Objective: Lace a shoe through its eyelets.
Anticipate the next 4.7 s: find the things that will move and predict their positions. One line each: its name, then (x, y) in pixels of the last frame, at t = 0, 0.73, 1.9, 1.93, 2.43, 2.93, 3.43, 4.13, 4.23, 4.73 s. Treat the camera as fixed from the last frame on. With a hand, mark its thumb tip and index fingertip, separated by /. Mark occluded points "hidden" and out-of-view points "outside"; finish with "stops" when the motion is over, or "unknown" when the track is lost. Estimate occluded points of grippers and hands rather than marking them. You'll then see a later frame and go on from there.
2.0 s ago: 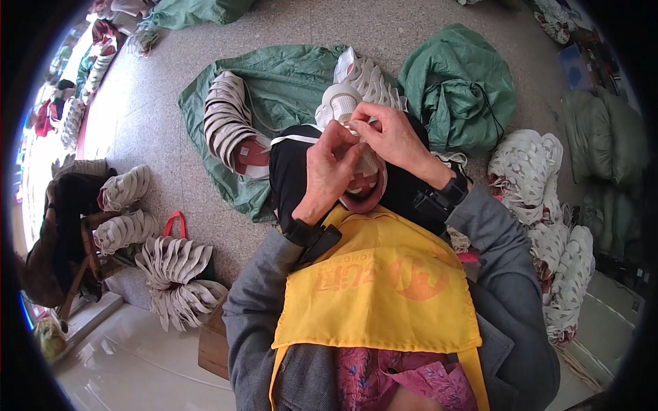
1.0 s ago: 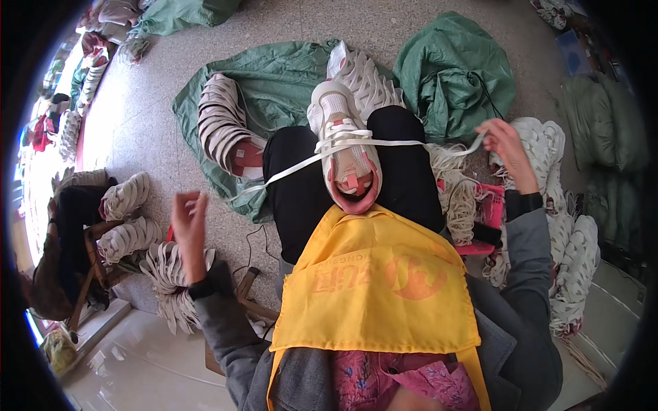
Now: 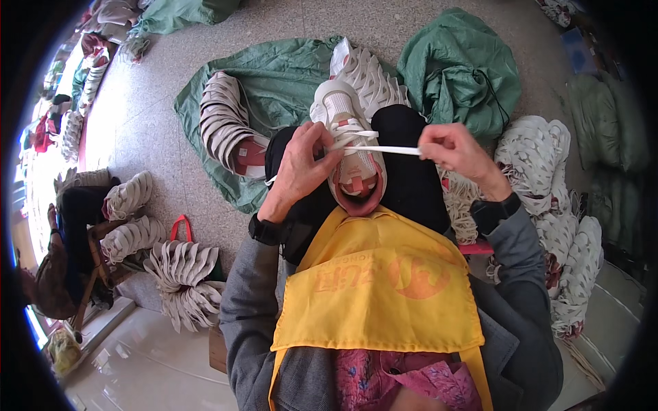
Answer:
left hand: (339, 153)/(326, 146) (339, 155)/(327, 150) (318, 161)/(307, 157) (312, 163)/(301, 160) (305, 171)/(294, 169) (316, 182)/(303, 183) (311, 173)/(301, 179) (307, 175)/(302, 179) (306, 175)/(302, 179) (297, 165)/(294, 169)
right hand: (422, 148)/(426, 156) (430, 137)/(433, 140) (361, 144)/(363, 126) (362, 144)/(362, 126) (379, 153)/(382, 147) (379, 163)/(385, 159) (381, 150)/(385, 155) (330, 86)/(331, 76) (322, 96)/(320, 89) (409, 124)/(427, 137)

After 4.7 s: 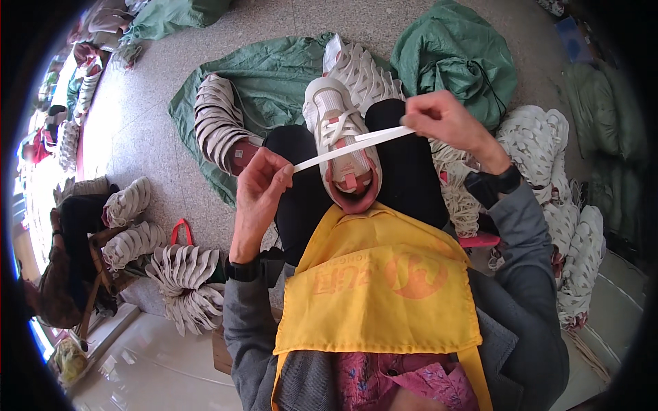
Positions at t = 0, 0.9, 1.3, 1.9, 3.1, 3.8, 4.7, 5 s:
white flat shoelace: (344, 145) (346, 135) (343, 132) (341, 130) (337, 130) (337, 127) (336, 138) (328, 140)
left hand: (290, 166)/(287, 170) (342, 166)/(329, 165) (354, 189)/(342, 177) (351, 185)/(350, 179) (329, 165)/(325, 163) (329, 147)/(324, 145) (202, 199)/(202, 203) (178, 243)/(175, 246)
right hand: (401, 118)/(420, 130) (348, 171)/(347, 165) (360, 143)/(365, 140) (359, 138)/(364, 135) (340, 142)/(347, 145) (345, 141)/(346, 144) (373, 124)/(368, 120) (345, 123)/(336, 116)

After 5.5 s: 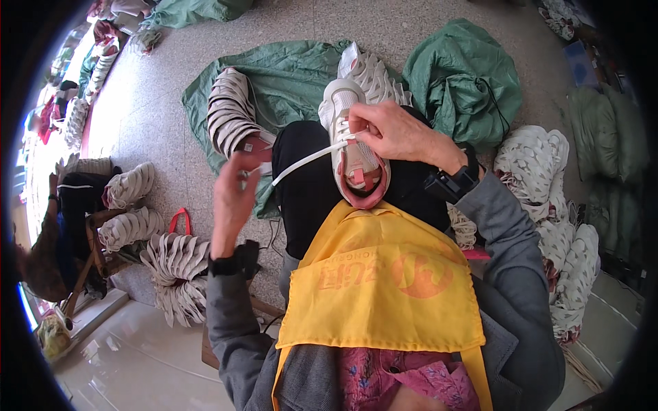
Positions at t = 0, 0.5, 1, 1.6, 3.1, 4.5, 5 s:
white flat shoelace: (345, 137) (349, 134) (350, 135) (353, 139) (337, 148) (349, 132) (354, 130)
left hand: (257, 171)/(254, 162) (329, 153)/(324, 150) (339, 147)/(333, 134) (343, 148)/(344, 136) (268, 140)/(264, 136) (337, 149)/(333, 151) (347, 145)/(341, 144)
right hand: (359, 133)/(359, 126) (366, 136)/(372, 130) (368, 138)/(372, 131) (369, 148)/(379, 149) (363, 160)/(370, 156) (366, 176)/(371, 174) (369, 174)/(369, 171)

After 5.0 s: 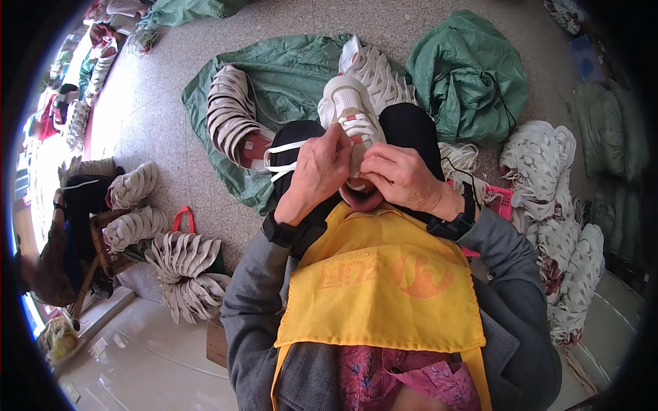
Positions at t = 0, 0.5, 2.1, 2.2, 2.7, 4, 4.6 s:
left hand: (348, 144)/(341, 143) (347, 145)/(340, 142) (347, 142)/(348, 139) (347, 141)/(347, 139) (341, 146)/(336, 138) (328, 155)/(325, 152) (309, 159)/(305, 160)
right hand: (369, 175)/(369, 172) (369, 175)/(371, 171) (373, 131)/(371, 129) (372, 133)/(372, 131) (393, 124)/(394, 124) (451, 129)/(450, 115) (412, 139)/(414, 136)

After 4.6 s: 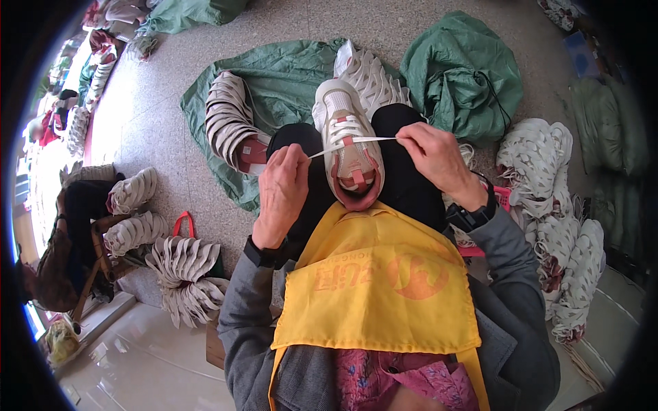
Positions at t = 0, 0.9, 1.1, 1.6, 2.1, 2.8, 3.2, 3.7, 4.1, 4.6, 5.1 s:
left hand: (303, 161)/(299, 162) (174, 208)/(171, 211) (166, 211)/(163, 214) (167, 191)/(164, 192) (242, 185)/(239, 185) (317, 168)/(310, 172) (319, 166)/(310, 170) (320, 157)/(312, 161) (322, 149)/(315, 154) (326, 152)/(319, 154) (328, 152)/(313, 152)
right hand: (404, 138)/(406, 136) (507, 138)/(506, 135) (514, 136)/(512, 132) (491, 139)/(492, 142) (453, 120)/(444, 114) (378, 139)/(377, 135) (377, 135)/(378, 132) (370, 141)/(371, 134) (373, 141)/(374, 135) (373, 142)/(374, 136) (375, 158)/(380, 143)

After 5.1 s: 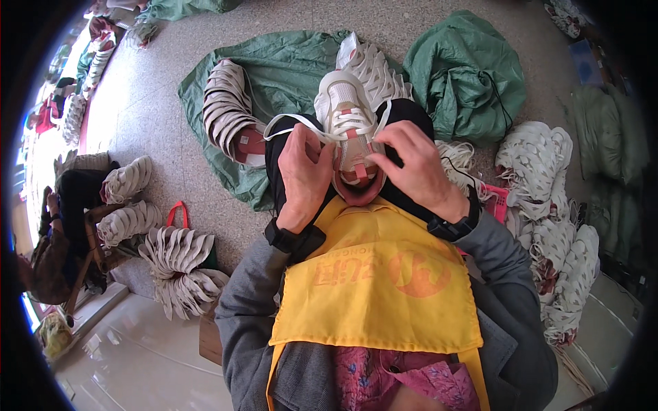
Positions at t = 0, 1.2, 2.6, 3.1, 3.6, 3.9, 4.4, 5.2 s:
white flat shoelace: (350, 125) (351, 122) (344, 122) (345, 132) (350, 122) (354, 123) (349, 140) (351, 137)
left hand: (330, 145)/(314, 144) (339, 153)/(332, 142) (332, 149)/(328, 144) (330, 148)/(325, 144) (359, 155)/(356, 141) (359, 148)/(353, 148) (217, 168)/(216, 177) (321, 140)/(315, 137)
right hand: (378, 153)/(384, 138) (384, 143)/(379, 134) (342, 149)/(345, 143) (369, 146)/(375, 145) (364, 126)/(367, 130) (376, 102)/(376, 114) (484, 132)/(486, 146) (380, 127)/(385, 117)

